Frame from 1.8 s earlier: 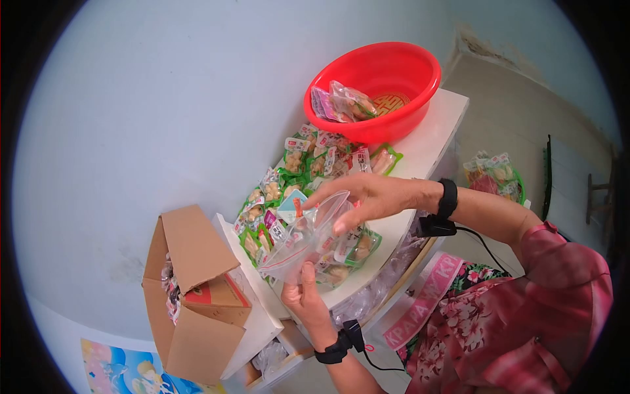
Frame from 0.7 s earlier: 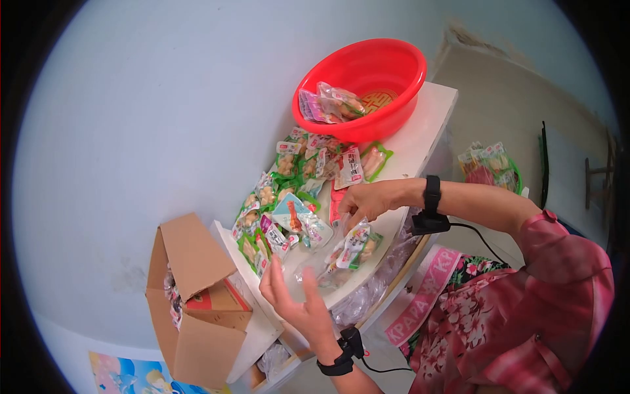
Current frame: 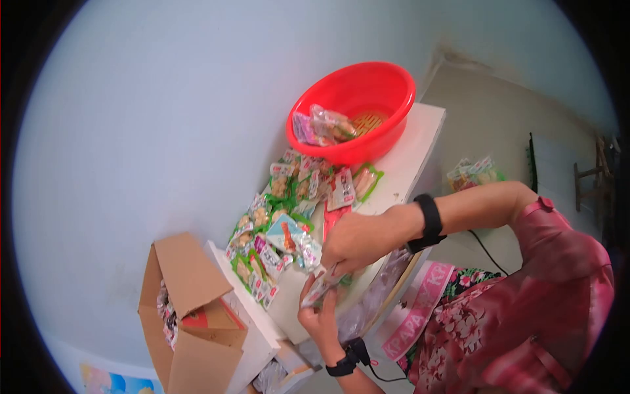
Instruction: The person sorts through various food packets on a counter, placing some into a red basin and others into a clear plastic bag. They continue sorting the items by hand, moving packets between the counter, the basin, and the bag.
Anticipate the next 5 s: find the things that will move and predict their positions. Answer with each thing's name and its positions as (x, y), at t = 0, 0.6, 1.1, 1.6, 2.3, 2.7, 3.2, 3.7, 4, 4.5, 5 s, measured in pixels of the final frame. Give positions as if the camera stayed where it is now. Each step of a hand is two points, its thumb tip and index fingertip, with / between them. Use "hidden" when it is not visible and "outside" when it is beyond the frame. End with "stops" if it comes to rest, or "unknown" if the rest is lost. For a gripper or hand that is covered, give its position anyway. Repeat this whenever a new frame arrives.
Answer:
clear zip bag filled with green snack packets: (325, 283) (300, 128) (368, 87) (383, 101) stops
clear zip bag: hidden hidden hidden hidden hidden hidden (341, 327) (330, 332) (346, 317) (402, 271) (383, 290)
left hand: (333, 290)/(310, 276) (323, 292)/(318, 281) (324, 294)/(318, 282) (323, 293)/(308, 279) (319, 298)/(308, 287) (333, 351)/(327, 347) (342, 330)/(338, 329) (308, 356)/(305, 357) (359, 332)/(360, 332) (366, 330)/(339, 320) (343, 331)/(344, 320)
right hand: (341, 274)/(339, 264) (310, 101)/(306, 101) (366, 69)/(367, 70) (388, 84)/(383, 81) (379, 238)/(371, 236) (402, 248)/(395, 247) (401, 256)/(393, 257) (397, 282)/(388, 281) (377, 294)/(369, 299) (399, 237)/(388, 241) (379, 252)/(378, 260)

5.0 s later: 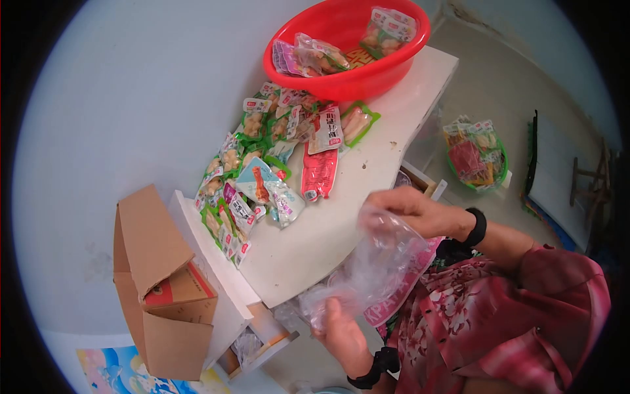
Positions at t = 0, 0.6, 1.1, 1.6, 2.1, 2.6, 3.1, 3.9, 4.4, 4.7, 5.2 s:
clear zip bag: (372, 264) (344, 261) (317, 261) (301, 256) (297, 250) (292, 253) (294, 257) (291, 260) (297, 256) stops
green and white snack packet: (285, 125) (285, 125) (285, 125) (285, 125) (285, 125) (285, 125) (285, 125) (279, 134) (322, 188) (336, 208) (336, 209)
left hand: (322, 307)/(323, 291) (297, 309)/(302, 302) (264, 314)/(265, 306) (251, 283)/(247, 273) (261, 283)/(234, 278) (327, 225)/(314, 237) (318, 232)/(315, 242) (325, 242)/(322, 240) (327, 234)/(327, 239) (321, 238)/(327, 239) (318, 240)/(322, 239)
right hand: (372, 220)/(369, 229) (364, 208)/(347, 195) (363, 232)/(351, 209) (333, 228)/(345, 219) (316, 211)/(326, 205) (304, 212)/(309, 221) (331, 156)/(323, 148) (292, 132)/(285, 130) (354, 171)/(346, 165) (370, 200)/(360, 198) (378, 206)/(372, 203)

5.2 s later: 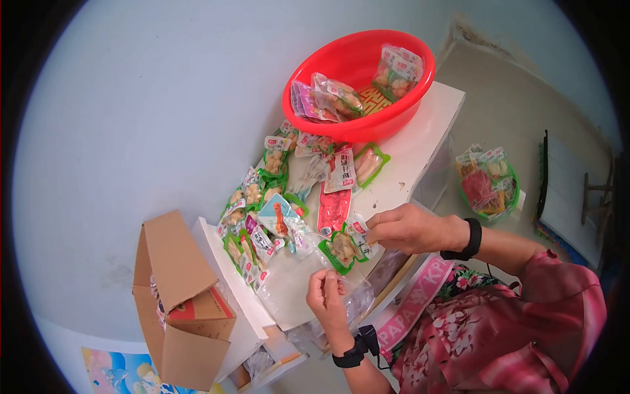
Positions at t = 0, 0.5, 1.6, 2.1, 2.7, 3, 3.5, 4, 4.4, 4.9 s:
clear zip bag: (313, 283) (311, 283) (305, 290) (298, 291) (300, 294) (304, 289) (300, 290) (304, 289) (307, 291) (310, 291)
green and white snack packet: (346, 246) (359, 249) (340, 257) (316, 282) (299, 301) stops
green and white snack packet: (313, 145) (313, 145) (313, 145) (313, 145) (313, 145) (313, 145) (305, 141) (301, 153) (363, 212) (377, 228)
left hand: (330, 272)/(334, 272) (328, 272)/(332, 270) (323, 282)/(327, 282) (345, 272)/(345, 270) (327, 272)/(329, 271) (334, 271)/(336, 270) (337, 271)/(337, 270) (337, 270)/(338, 270) (339, 269)/(338, 268) (349, 270)/(343, 272)
right hand: (384, 244)/(377, 242) (379, 241)/(375, 240) (357, 237)/(360, 236) (346, 265)/(338, 253) (338, 257)/(334, 255) (328, 166)/(323, 164) (324, 154)/(321, 146) (315, 171)/(309, 163) (372, 204)/(368, 197) (390, 215)/(387, 206)

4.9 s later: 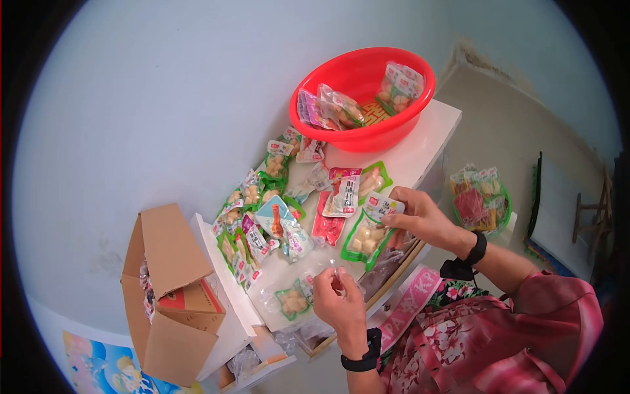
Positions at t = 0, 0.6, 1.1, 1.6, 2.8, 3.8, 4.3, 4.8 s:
clear zip bag: (303, 290) (296, 292) (295, 288) (307, 279) (306, 273) (319, 255) (320, 259) (316, 252)
green and white snack packet: (294, 300) (290, 307) (277, 316) (312, 292) (314, 292) (325, 270) (326, 272) (313, 277)
green and white snack packet: (372, 230) (314, 265) (292, 274) (298, 272) (299, 261) (309, 243) stops
green and white snack packet: (276, 160) (276, 160) (276, 160) (276, 160) (276, 160) (276, 159) (270, 161) (356, 276)
left hand: (343, 271)/(336, 273) (339, 271)/(335, 269) (323, 276)/(314, 272) (309, 304)/(263, 300) (298, 292)/(267, 282) (283, 169)/(260, 153) (279, 175)/(263, 167) (360, 296)/(344, 276)
right hand: (385, 218)/(383, 211) (336, 259)/(341, 255) (320, 274)/(315, 271) (311, 265)/(312, 260) (332, 269)/(343, 259) (353, 266)/(345, 259) (357, 268)/(348, 263) (371, 268)/(359, 258)

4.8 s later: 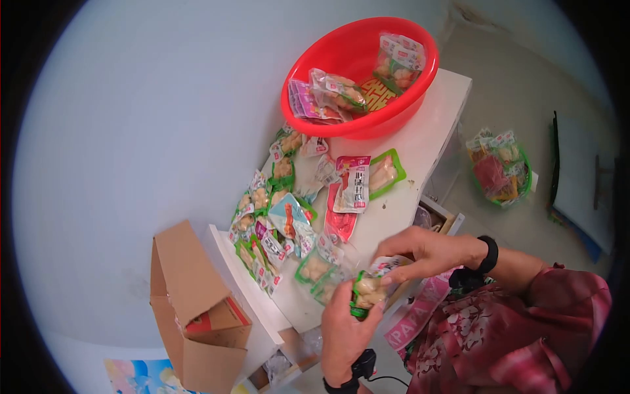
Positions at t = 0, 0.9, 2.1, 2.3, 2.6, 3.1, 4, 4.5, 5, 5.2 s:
clear zip bag: (327, 269) (319, 286) (323, 284) (324, 280) (325, 278) (328, 271) stops
green and white snack packet: (329, 289) (320, 306) hidden hidden hidden hidden hidden hidden hidden hidden
green and white snack packet: (318, 264) (312, 276) (314, 265) (315, 264) stops
green and white snack packet: (372, 287) (364, 248) (331, 285) (329, 282) (327, 281) (329, 284) (329, 284) (329, 284) hidden hidden
green and white snack packet: (243, 223) (243, 223) (243, 223) (243, 223) (243, 223) (243, 223) (241, 214) (272, 243) (389, 304) (401, 297)
left hand: (378, 303)/(361, 284) (352, 276)/(349, 278) (328, 300)/(295, 300) (326, 293)/(300, 294) (324, 294)/(298, 294) (263, 245)/(246, 239) (236, 211)/(228, 213) (237, 250)/(225, 232) (371, 311)/(375, 292) (372, 291)/(362, 273)
right hand: (385, 281)/(373, 269) (370, 240)/(392, 244) (343, 282)/(335, 263) (339, 277)/(338, 260) (342, 268)/(348, 253) (364, 242)/(363, 234) (371, 247)/(366, 241) (375, 227)/(372, 225) (396, 318)/(383, 299) (404, 289)/(394, 274)

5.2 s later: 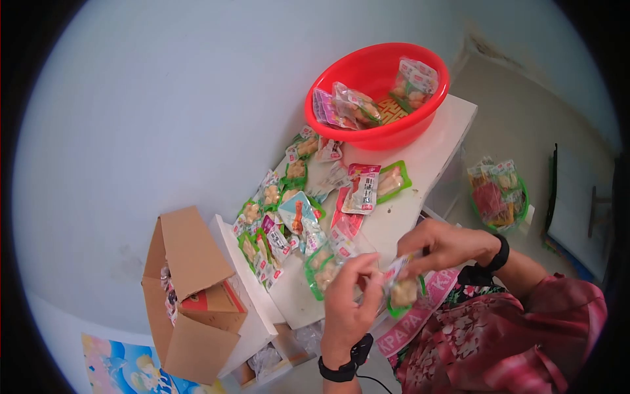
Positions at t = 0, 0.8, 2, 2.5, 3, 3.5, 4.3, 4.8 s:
clear zip bag: (332, 261) (335, 262) (343, 261) (343, 254) (339, 254) (321, 276) (325, 273) (303, 263)
green and white snack packet: (403, 288) (383, 228) (336, 248) (327, 249) (322, 254) hidden hidden (333, 249)
left hand: (378, 275)/(370, 258) (353, 263)/(350, 266) (316, 286)/(286, 279) (337, 284)/(325, 259) (342, 288)/(321, 267) (343, 293)/(277, 299) (353, 275)/(316, 260) (333, 281)/(316, 265)
right hand: (406, 278)/(397, 266) (402, 219)/(399, 216) (354, 236)/(356, 229) (356, 213)/(362, 210) (348, 243)/(337, 214) (316, 256)/(282, 258) (336, 255)/(320, 255) (355, 272)/(337, 218)

